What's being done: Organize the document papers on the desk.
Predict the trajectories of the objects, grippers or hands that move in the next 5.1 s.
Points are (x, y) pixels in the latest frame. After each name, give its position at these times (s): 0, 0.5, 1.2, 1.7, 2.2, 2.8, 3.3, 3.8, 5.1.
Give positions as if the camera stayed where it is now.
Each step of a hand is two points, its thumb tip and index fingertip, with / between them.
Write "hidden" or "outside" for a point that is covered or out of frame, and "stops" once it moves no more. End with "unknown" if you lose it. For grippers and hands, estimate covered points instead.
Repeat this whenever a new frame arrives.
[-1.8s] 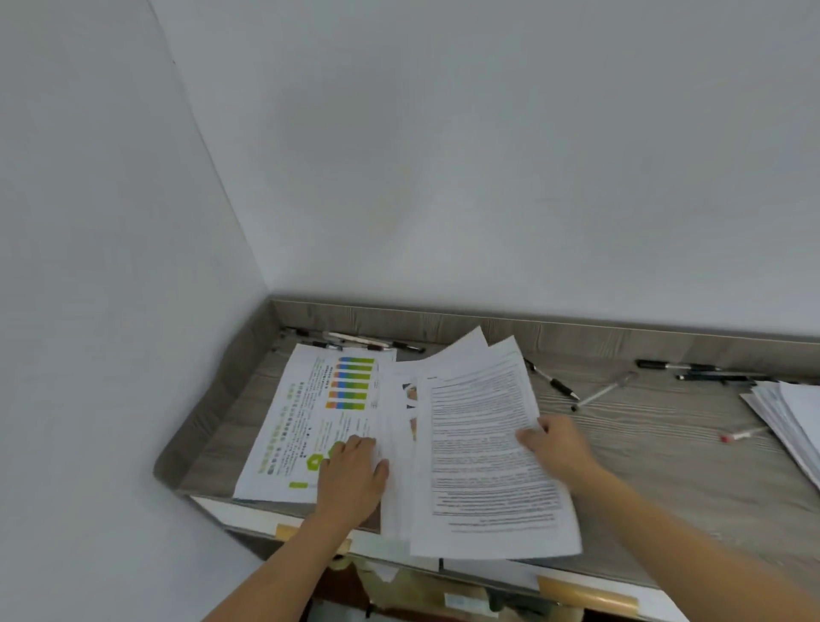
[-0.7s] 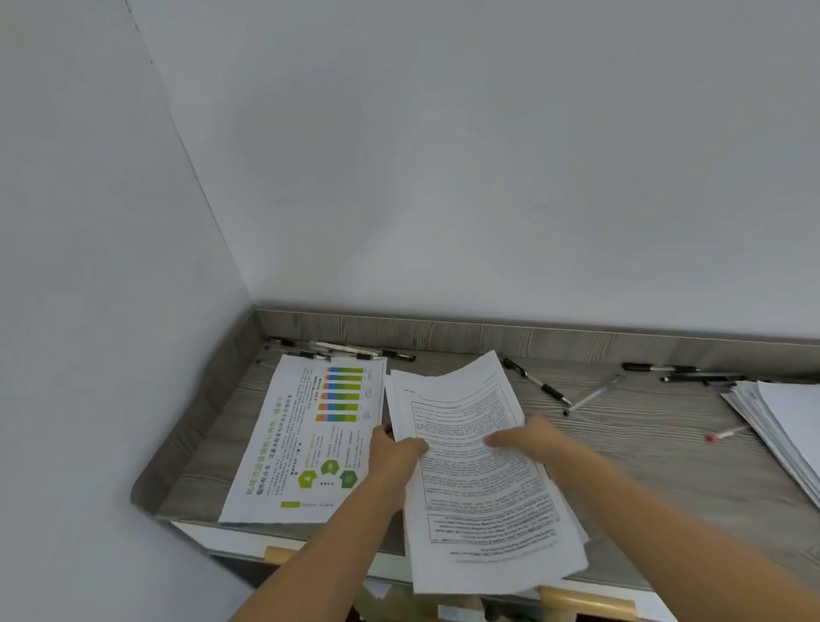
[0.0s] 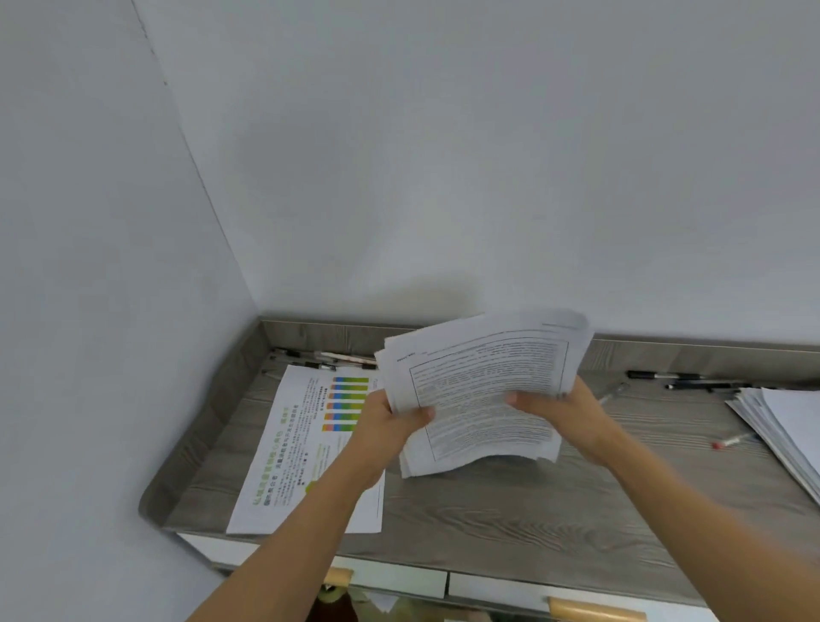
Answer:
stack of printed text pages: (484, 391) (481, 463) (475, 473) (534, 494) hidden hidden hidden hidden hidden
papers with colorful chart: (307, 442) (307, 442) (339, 402) (450, 465) (467, 376) (475, 387) (578, 404) outside outside
stack of blank white paper: (787, 430) (787, 430) (787, 430) (787, 430) (787, 430) (787, 430) (787, 430) (787, 430) outside
left hand: (435, 410)/(432, 382) (303, 469)/(247, 447) (312, 420)/(316, 413) (393, 476)/(398, 473) (418, 411)/(405, 384) (428, 413)/(437, 395) (552, 407)/(557, 396) outside/(819, 465) outside
right hand: (505, 398)/(501, 367) (501, 455)/(502, 447) (496, 469)/(496, 459) (513, 424)/(498, 446) (512, 388)/(499, 379) (506, 415)/(499, 387) (657, 414)/(650, 410) outside outside

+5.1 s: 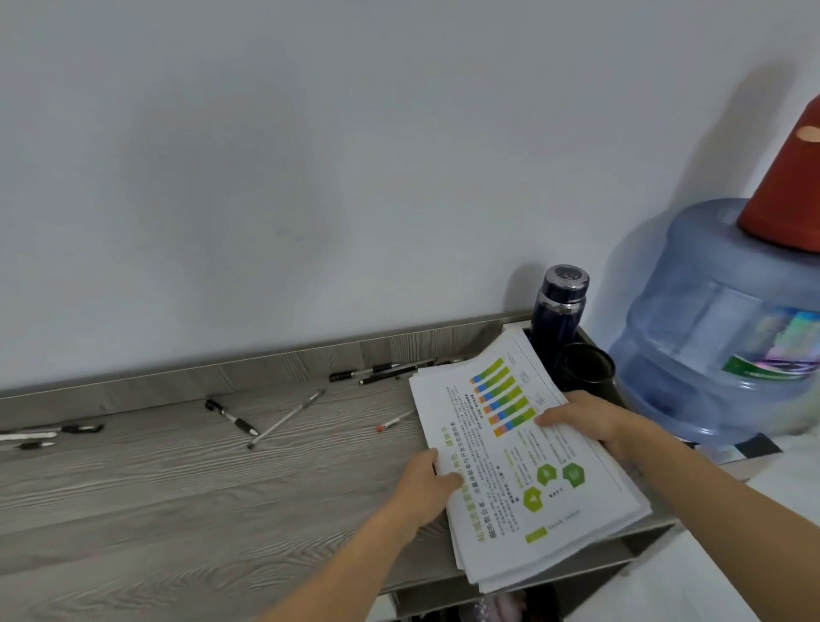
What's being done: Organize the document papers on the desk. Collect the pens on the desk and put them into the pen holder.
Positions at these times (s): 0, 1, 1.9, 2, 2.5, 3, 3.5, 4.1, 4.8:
papers with colorful chart: (519, 455) (497, 405) (507, 426) (507, 443) (468, 603) outside (550, 610) (556, 570) (559, 583)
left hand: (458, 475)/(459, 460) (451, 411)/(441, 380) (443, 339)/(428, 318) (446, 390)/(443, 366) (414, 540)/(431, 524) outside (357, 541)/(354, 517) (355, 540)/(351, 515) (309, 562)/(315, 543)
right hand: (537, 427)/(531, 422) (538, 401)/(524, 368) (545, 386)/(533, 369) (553, 393)/(538, 371) (520, 574)/(502, 557) outside (555, 620)/(550, 611) (509, 567)/(511, 565) (448, 604)/(451, 595)

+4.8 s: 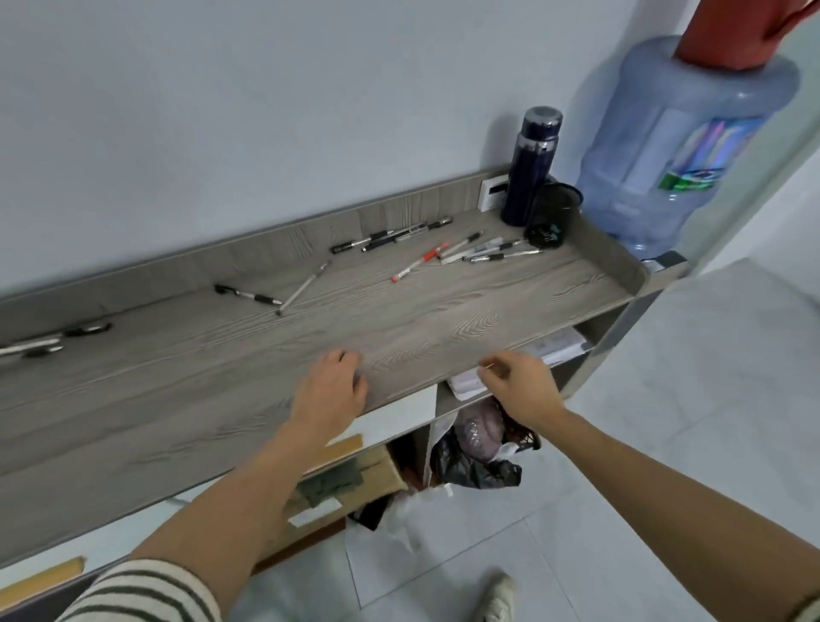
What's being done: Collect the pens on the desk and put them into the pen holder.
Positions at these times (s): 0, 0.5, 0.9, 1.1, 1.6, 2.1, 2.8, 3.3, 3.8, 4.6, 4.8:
clear pen with black grip: hidden outside outside outside outside outside outside outside outside (190, 268) (284, 240)
clear pen with black cap: hidden outside outside outside outside outside outside outside outside (198, 257) (289, 227)
clear pen with black cap: hidden outside outside outside outside outside outside outside outside (215, 259) (284, 242)
bunch of white and clear pens: (32, 345) (32, 345) (32, 345) (32, 345) outside (30, 365) (27, 371) (63, 349) (116, 350) (363, 278) (436, 266)
left hand: (361, 371)/(359, 362) (64, 441)/(72, 430) outside outside outside outside outside outside outside (215, 259)/(222, 286) (304, 228)/(309, 257)
right hand: (480, 370)/(479, 367) (218, 373)/(220, 366) (58, 367)/(60, 364) (2, 377)/(7, 375) outside outside/(3, 360) outside outside/(13, 330) (32, 347)/(55, 340) (299, 248)/(302, 274) (396, 226)/(391, 254)

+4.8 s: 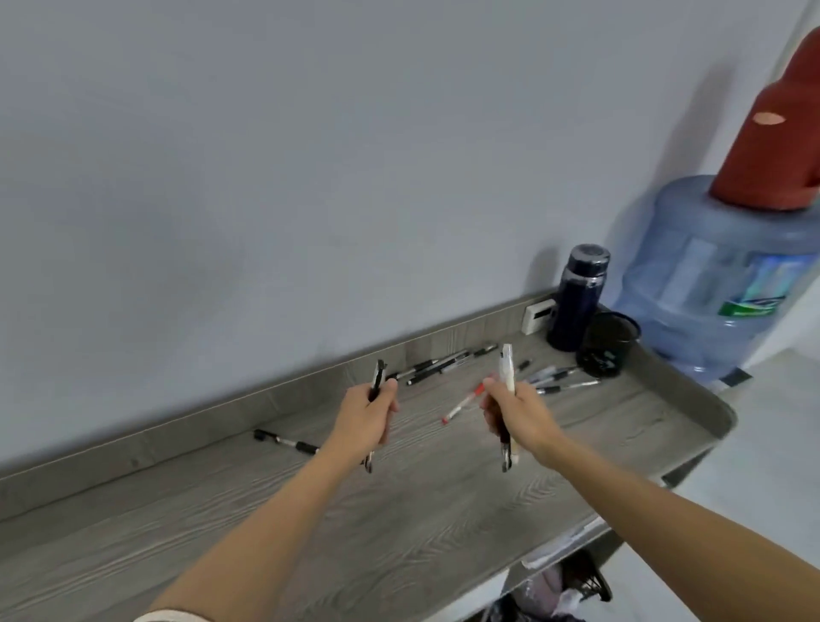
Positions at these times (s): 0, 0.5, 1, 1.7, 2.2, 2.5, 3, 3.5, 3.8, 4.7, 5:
clear pen with black grip: (375, 398) (502, 330) (563, 291) (621, 314) (637, 316) hidden hidden hidden hidden hidden hidden
clear pen with black cap: (378, 381) (496, 316) (547, 284) (613, 314) hidden hidden hidden hidden hidden hidden hidden
clear pen with black cap: (366, 388) (520, 347) (560, 307) (593, 313) hidden hidden hidden hidden hidden hidden hidden
bunch of white and clear pens: (507, 400) (650, 363) (649, 318) (607, 353) (606, 354) (624, 351) stops
pen with black cap and grip: (286, 441) (286, 441) (286, 441) (286, 441) (286, 441) (286, 441) (286, 441) (315, 441) (316, 428) (475, 373) (479, 382)
clear gray pen: (364, 418) (364, 418) (364, 418) (364, 418) (364, 418) (364, 418) (364, 418) (353, 440) (379, 417) (552, 378) (561, 391)
red pen: (464, 403) (464, 403) (464, 403) (464, 403) (464, 403) (464, 403) (464, 403) (464, 403) (464, 403) (489, 383) (483, 388)
left hand: (393, 382)/(398, 413) (512, 311)/(509, 344) (567, 279)/(568, 294) (616, 301)/(613, 312) (607, 291)/(602, 301) (522, 306)/(522, 308) (329, 383)/(332, 380) (288, 438)/(301, 426) (301, 433)/(298, 427) (484, 389)/(479, 387) (485, 398)/(480, 395)
right hand: (486, 381)/(484, 413) (646, 328)/(632, 357) (649, 288)/(655, 312) (662, 304)/(657, 312) (667, 298)/(666, 302) (608, 311)/(609, 305) (445, 370)/(440, 363) (369, 426)/(355, 418) (397, 415)/(396, 408) (560, 397)/(560, 389) (569, 400)/(575, 395)

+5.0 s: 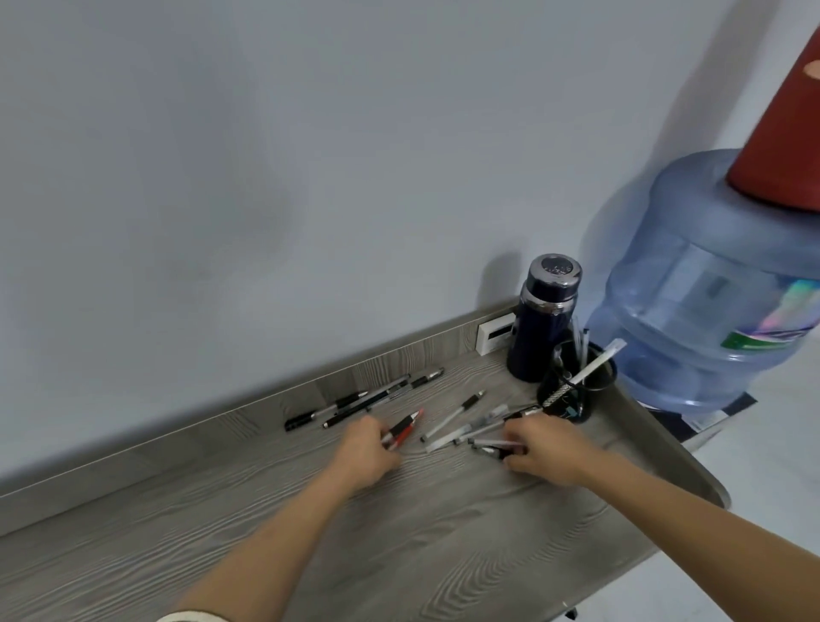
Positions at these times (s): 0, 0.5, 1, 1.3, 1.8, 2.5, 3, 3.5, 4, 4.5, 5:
pen with black cap and grip: (400, 427) (431, 383) (426, 382) (432, 349) (493, 324) (576, 312) (593, 361) hidden hidden hidden hidden
clear gray pen: (495, 444) (491, 422) (504, 418) (605, 334) (623, 332) (618, 366) hidden hidden hidden hidden hidden
red pen: (406, 432) (436, 384) (425, 386) (430, 347) (476, 329) (560, 320) (566, 369) (551, 342) stops
gray pen with black grip: (454, 415) (454, 415) (435, 385) (430, 369) (491, 364) (578, 346) hidden hidden hidden hidden hidden
white translucent pen: (466, 428) (466, 428) (466, 428) (466, 428) (466, 428) (466, 428) (466, 428) (466, 428) (459, 434) (423, 401) (414, 395)
clear pen with black grip: (500, 451) (500, 426) (517, 424) (605, 343) (616, 339) (612, 369) hidden hidden hidden hidden hidden
clear pen with black grip: (489, 426) (478, 432) (493, 420) (597, 329) (625, 327) (621, 366) hidden hidden hidden hidden hidden
pen with black cap and grip: (324, 410) (324, 410) (324, 410) (324, 410) (324, 410) (324, 410) (324, 410) (324, 410) (317, 412) (320, 424) (342, 416)
clear pen with dark cap: (416, 383) (416, 383) (416, 383) (416, 383) (416, 383) (416, 383) (416, 383) (416, 383) (416, 383) (416, 383) (410, 416)
left hand: (400, 454)/(395, 450) (433, 414)/(433, 411) (428, 416)/(419, 410) (451, 349)/(444, 381) (500, 315)/(494, 348) (594, 317)/(588, 336) (580, 326)/(582, 329) (476, 307)/(482, 311) (353, 418)/(356, 400) (306, 437)/(313, 418) (342, 421)/(342, 413)
right hand: (503, 458)/(511, 451) (495, 430)/(491, 420) (513, 427)/(511, 417) (569, 340)/(570, 375) (592, 332)/(620, 363) (649, 332)/(633, 351) (620, 340)/(615, 343) (605, 321)/(606, 310) (468, 427)/(455, 405) (436, 400)/(432, 396) (418, 409)/(423, 398)

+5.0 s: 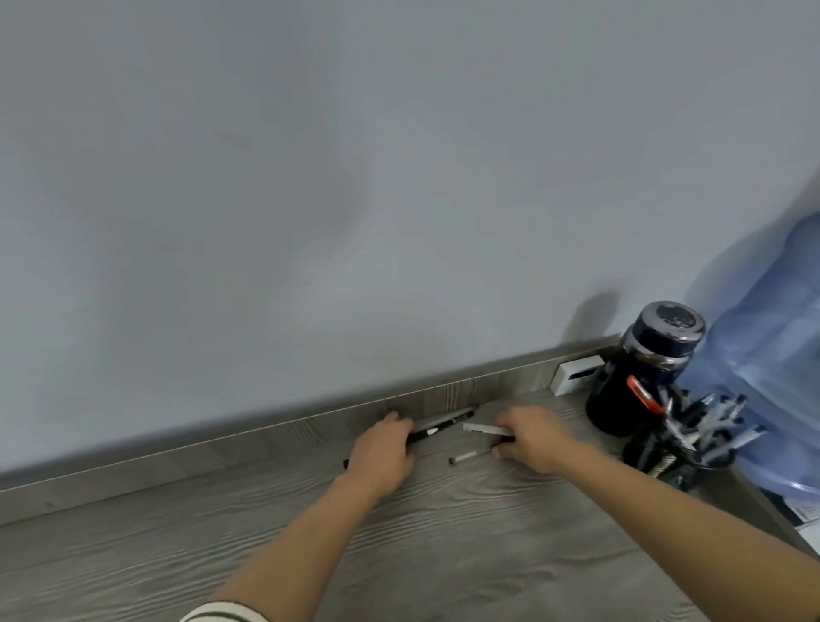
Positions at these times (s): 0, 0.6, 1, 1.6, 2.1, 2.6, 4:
white translucent pen: (487, 430) (457, 418) (459, 430) (654, 470) outside (741, 428) (742, 448)
pen with black cap and grip: (410, 439) (367, 447) (339, 455) (440, 463) (571, 414) (677, 402) (736, 429)
slim black pen: (438, 426) (385, 433) (355, 439) (458, 436) (580, 377) (681, 381) (736, 424)
clear pen with dark cap: (479, 450) (436, 426) (454, 440) (658, 493) outside (745, 426) (751, 446)
left hand: (411, 445)/(412, 436) (361, 459)/(367, 459) (342, 469)/(349, 474) (471, 441)/(451, 474) (592, 373)/(597, 387) (670, 390)/(693, 395) (690, 384)/(696, 384)
right hand: (491, 447)/(497, 434) (470, 420)/(468, 418) (464, 451)/(475, 440) (624, 441)/(607, 474) (818, 368)/(783, 405) (727, 408)/(737, 403) (775, 423)/(763, 415)

